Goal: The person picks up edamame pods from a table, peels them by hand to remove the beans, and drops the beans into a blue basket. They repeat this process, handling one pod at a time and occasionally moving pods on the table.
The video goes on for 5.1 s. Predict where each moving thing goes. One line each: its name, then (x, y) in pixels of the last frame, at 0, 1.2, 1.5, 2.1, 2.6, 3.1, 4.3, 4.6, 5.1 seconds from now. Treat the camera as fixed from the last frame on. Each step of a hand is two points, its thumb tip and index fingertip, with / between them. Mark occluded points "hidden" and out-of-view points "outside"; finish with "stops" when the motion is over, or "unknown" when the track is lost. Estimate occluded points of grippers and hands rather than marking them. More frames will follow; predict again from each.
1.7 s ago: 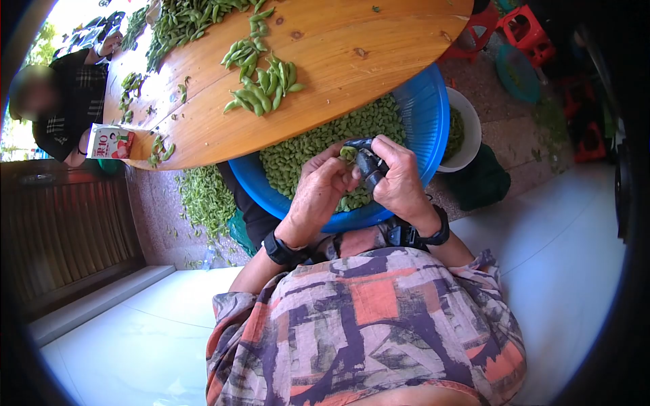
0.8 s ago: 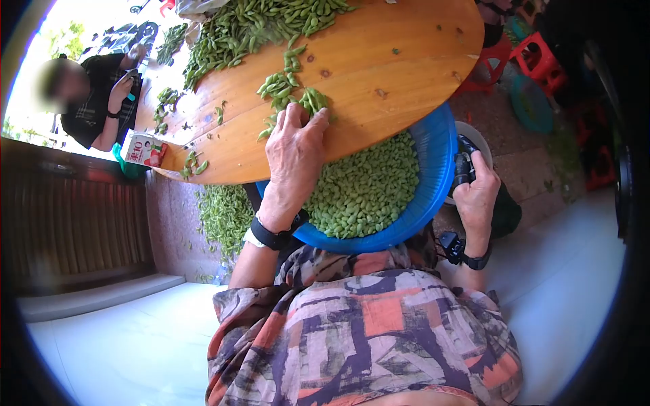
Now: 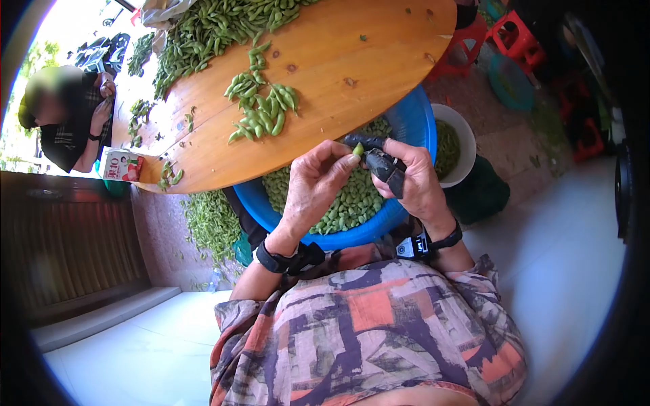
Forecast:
green edamame pod: (359, 150) (367, 172) hidden hidden hidden hidden hidden hidden hidden
green edamame pod: hidden hidden hidden (290, 96) (367, 153) (361, 174) (358, 168) (372, 163) (361, 165)
left hand: (356, 157)/(355, 163) (362, 186)/(365, 178) (296, 99)/(280, 99) (297, 107)/(287, 103) (359, 166)/(356, 165) (352, 180)/(350, 160) (347, 178)/(361, 167) (361, 193)/(370, 189) (356, 184)/(358, 189)
right hand: (377, 161)/(362, 154) (374, 175)/(365, 160) (479, 134)/(479, 117) (434, 137)/(431, 129) (383, 170)/(369, 163) (381, 174)/(371, 178) (368, 176)/(365, 171) (393, 160)/(380, 163) (381, 179)/(375, 188)

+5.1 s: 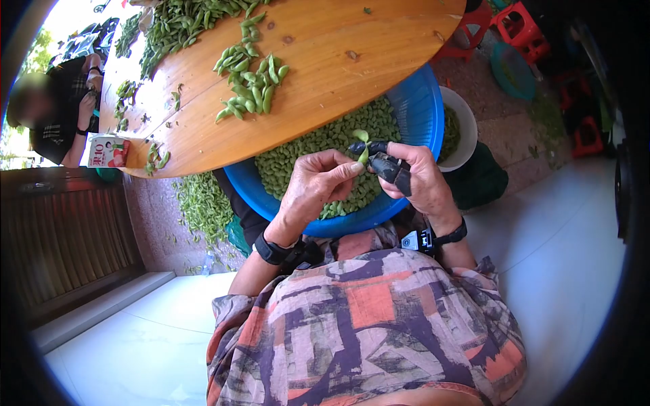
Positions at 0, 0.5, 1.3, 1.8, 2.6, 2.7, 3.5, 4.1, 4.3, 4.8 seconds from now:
green edamame pod: (364, 146) (359, 145) (354, 146) (348, 143) (339, 154) (343, 151) hidden hidden hidden hidden
left hand: (358, 167)/(358, 172) (351, 160)/(354, 166) (351, 160)/(348, 176) (345, 156)/(345, 180) (337, 174)/(340, 184) (335, 175)/(344, 177) (264, 105)/(257, 94) (355, 168)/(346, 156) (357, 165)/(347, 154) (356, 170)/(343, 164)
right hand: (386, 162)/(378, 171) (383, 154)/(372, 164) (373, 166)/(369, 174) (368, 170)/(366, 164) (365, 171)/(358, 159) (368, 167)/(363, 157) (487, 137)/(484, 112) (380, 151)/(373, 165) (379, 159)/(376, 170) (384, 162)/(376, 171)

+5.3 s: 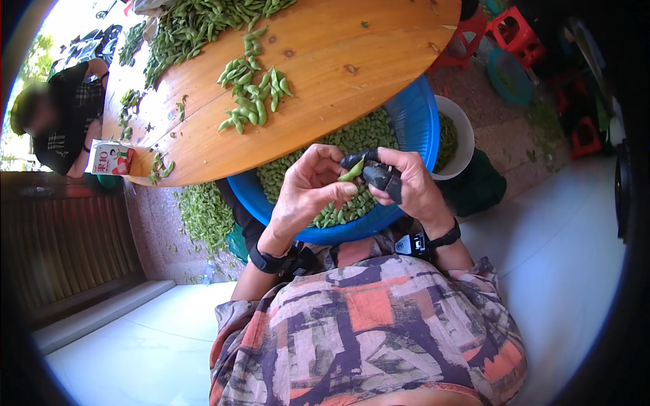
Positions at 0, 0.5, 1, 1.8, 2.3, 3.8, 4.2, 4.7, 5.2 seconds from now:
green edamame pod: (352, 172) (343, 182) (340, 168) hidden hidden hidden hidden hidden hidden
green edamame pod: (226, 124) (226, 124) (226, 124) (299, 147) (346, 164) (346, 169) (344, 169) hidden hidden
green edamame pod: hidden hidden hidden hidden (227, 118) (227, 118) (227, 118) (227, 118) (277, 133)
left hand: (350, 179)/(340, 160) (338, 177)/(343, 182) (331, 169)/(342, 158) (234, 126)/(228, 125) (343, 177)/(337, 175) (339, 170)/(342, 180) (334, 175)/(343, 172) (243, 148)/(247, 135) (269, 149)/(268, 140)
right hand: (372, 172)/(361, 177) (374, 195)/(364, 189) (361, 188)/(356, 179) (473, 154)/(470, 128) (368, 184)/(349, 167) (364, 181)/(358, 175) (368, 183)/(358, 171) (476, 154)/(473, 124) (414, 151)/(401, 146)

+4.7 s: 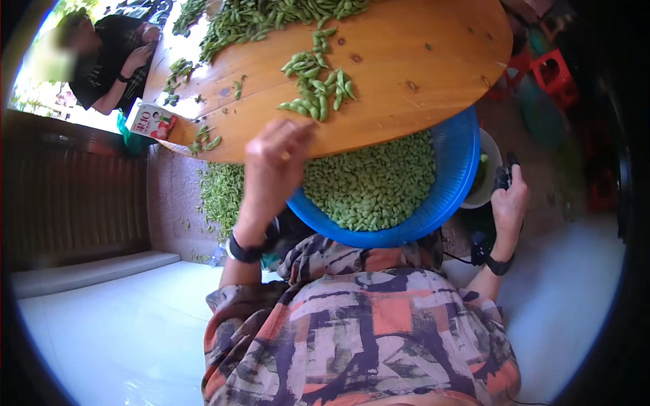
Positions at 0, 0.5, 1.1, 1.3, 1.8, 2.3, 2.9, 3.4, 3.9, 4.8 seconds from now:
green edamame pod: (287, 107) (337, 131) (401, 174) (395, 187) (390, 189) (381, 173) (380, 167) (392, 176) (399, 168) hidden
green edamame pod: hidden hidden (300, 101) (300, 101) (300, 101) (300, 101) (300, 101) (300, 101) (300, 101) (374, 155)
left hand: (304, 138)/(311, 126) (329, 144)/(329, 135) (392, 178)/(390, 180) (383, 185)/(394, 188) (393, 193)/(388, 181) (379, 174)/(395, 169) (379, 171)/(388, 169) (388, 181)/(394, 190) (390, 191)/(397, 188) (369, 170)/(368, 162)
right hand: (506, 187)/(508, 159) (457, 174)/(446, 167) (416, 181)/(405, 182) (416, 191)/(409, 200) (411, 202)/(406, 195) (393, 203)/(392, 182) (396, 193)/(394, 171) (412, 183)/(410, 189) (416, 185)/(412, 174) (444, 175)/(430, 171)

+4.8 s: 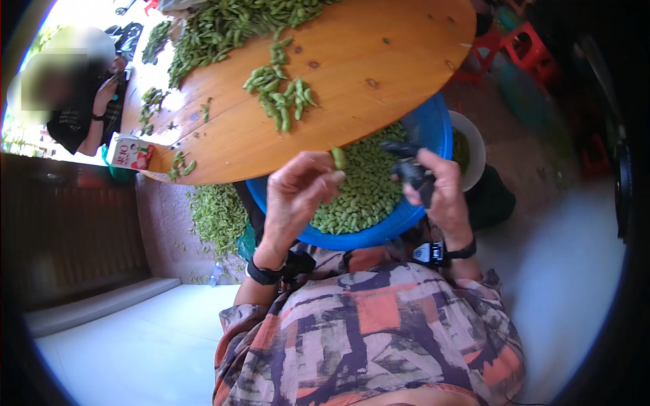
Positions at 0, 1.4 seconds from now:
green edamame pod: (338, 158) (367, 181)
left hand: (334, 174)/(333, 167) (363, 186)/(366, 174)
right hand: (412, 168)/(397, 166) (392, 194)/(382, 184)

